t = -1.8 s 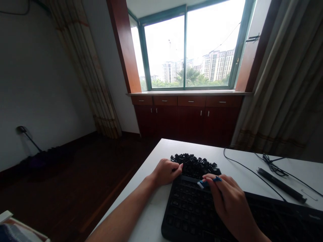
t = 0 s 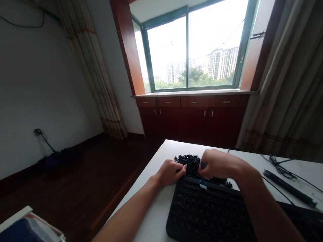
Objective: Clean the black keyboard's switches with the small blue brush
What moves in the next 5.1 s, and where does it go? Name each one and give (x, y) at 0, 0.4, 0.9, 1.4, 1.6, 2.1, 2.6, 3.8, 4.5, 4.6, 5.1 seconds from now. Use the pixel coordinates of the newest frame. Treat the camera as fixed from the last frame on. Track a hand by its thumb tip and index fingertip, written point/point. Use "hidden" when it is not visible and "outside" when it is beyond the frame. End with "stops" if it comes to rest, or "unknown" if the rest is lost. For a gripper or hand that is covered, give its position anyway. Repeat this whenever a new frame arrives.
small blue brush: (202, 175) (200, 174) (198, 177) (198, 177) (196, 172) (202, 175) (200, 175) (192, 174) (189, 174) (189, 174) (195, 174)
right hand: (207, 173)/(206, 179) (201, 171)/(204, 176) (200, 174)/(201, 175) (198, 176)/(198, 176) (196, 172)/(198, 172) (202, 171)/(199, 171) (203, 169)/(199, 171) (193, 166)/(196, 170) (190, 167)/(191, 170) (188, 166)/(191, 171) (195, 166)/(198, 172)

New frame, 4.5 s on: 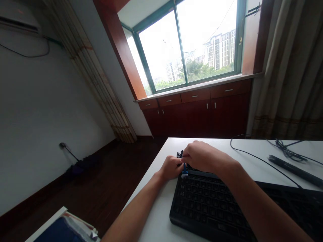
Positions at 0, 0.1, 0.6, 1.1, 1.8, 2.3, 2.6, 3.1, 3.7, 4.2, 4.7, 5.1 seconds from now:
small blue brush: (185, 167) (185, 167) (189, 167) (190, 165) (191, 166) (195, 168) (199, 166) (200, 169) (205, 170) (196, 170) (187, 167) (195, 171)
right hand: (184, 160)/(187, 164) (182, 160)/(187, 164) (189, 159)/(193, 165) (190, 154)/(195, 161) (188, 158)/(194, 165) (194, 160)/(199, 163) (201, 161)/(207, 163) (201, 163)/(207, 166) (207, 162)/(210, 165) (194, 160)/(199, 163) (189, 157)/(196, 164) (195, 160)/(202, 162)

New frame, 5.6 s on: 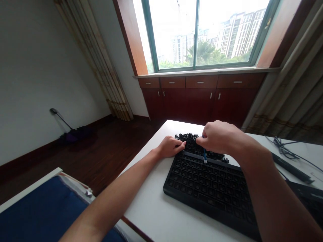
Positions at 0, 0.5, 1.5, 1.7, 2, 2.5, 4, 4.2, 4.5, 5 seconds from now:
small blue brush: (204, 154) (185, 147) (203, 158) (203, 155) (196, 156) (176, 147) (175, 155) (178, 153) stops
right hand: (200, 139)/(205, 142) (189, 140)/(193, 148) (193, 144)/(200, 142) (194, 141)/(199, 142) (190, 142)/(195, 147) (183, 139)/(189, 151) (178, 146)/(181, 155) (181, 143)/(186, 151) (177, 143)/(183, 154) (179, 143)/(184, 151)

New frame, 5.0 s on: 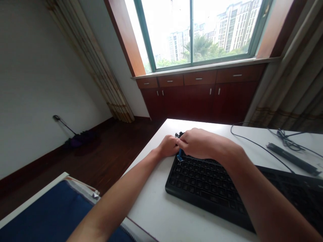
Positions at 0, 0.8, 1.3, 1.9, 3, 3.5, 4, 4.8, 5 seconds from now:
right hand: (178, 141)/(184, 149) (184, 142)/(189, 148) (188, 144)/(191, 143) (187, 143)/(191, 144) (186, 143)/(190, 142) (183, 143)/(187, 143) (181, 145)/(183, 146) (180, 142)/(185, 144) (180, 147)/(185, 145)

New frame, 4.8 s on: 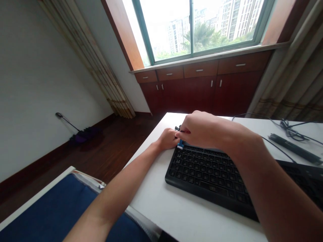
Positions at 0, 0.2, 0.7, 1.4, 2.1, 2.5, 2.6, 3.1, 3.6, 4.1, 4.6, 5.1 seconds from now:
small blue brush: (181, 143) (183, 148) (182, 146) (185, 145) (188, 149) (186, 146) (187, 148) (186, 147) (182, 144) (180, 144) (183, 147) (191, 139)
right hand: (179, 134)/(185, 136) (179, 139)/(184, 138) (185, 136)/(189, 138) (184, 137)/(187, 138) (184, 138)/(190, 138) (185, 138)/(189, 139) (185, 139)/(188, 140) (184, 138)/(196, 144) (181, 136)/(192, 143) (180, 136)/(190, 144) (182, 138)/(196, 147) (191, 129)/(199, 136)

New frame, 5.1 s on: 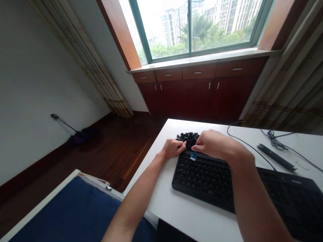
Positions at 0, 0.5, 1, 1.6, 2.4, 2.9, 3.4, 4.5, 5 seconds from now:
right hand: (194, 147)/(201, 152) (188, 148)/(196, 153) (190, 145)/(199, 151) (192, 146)/(200, 151) (194, 144)/(199, 148) (191, 149)/(197, 151) (191, 148)/(193, 153) (191, 149)/(193, 151) (192, 150)/(196, 152)

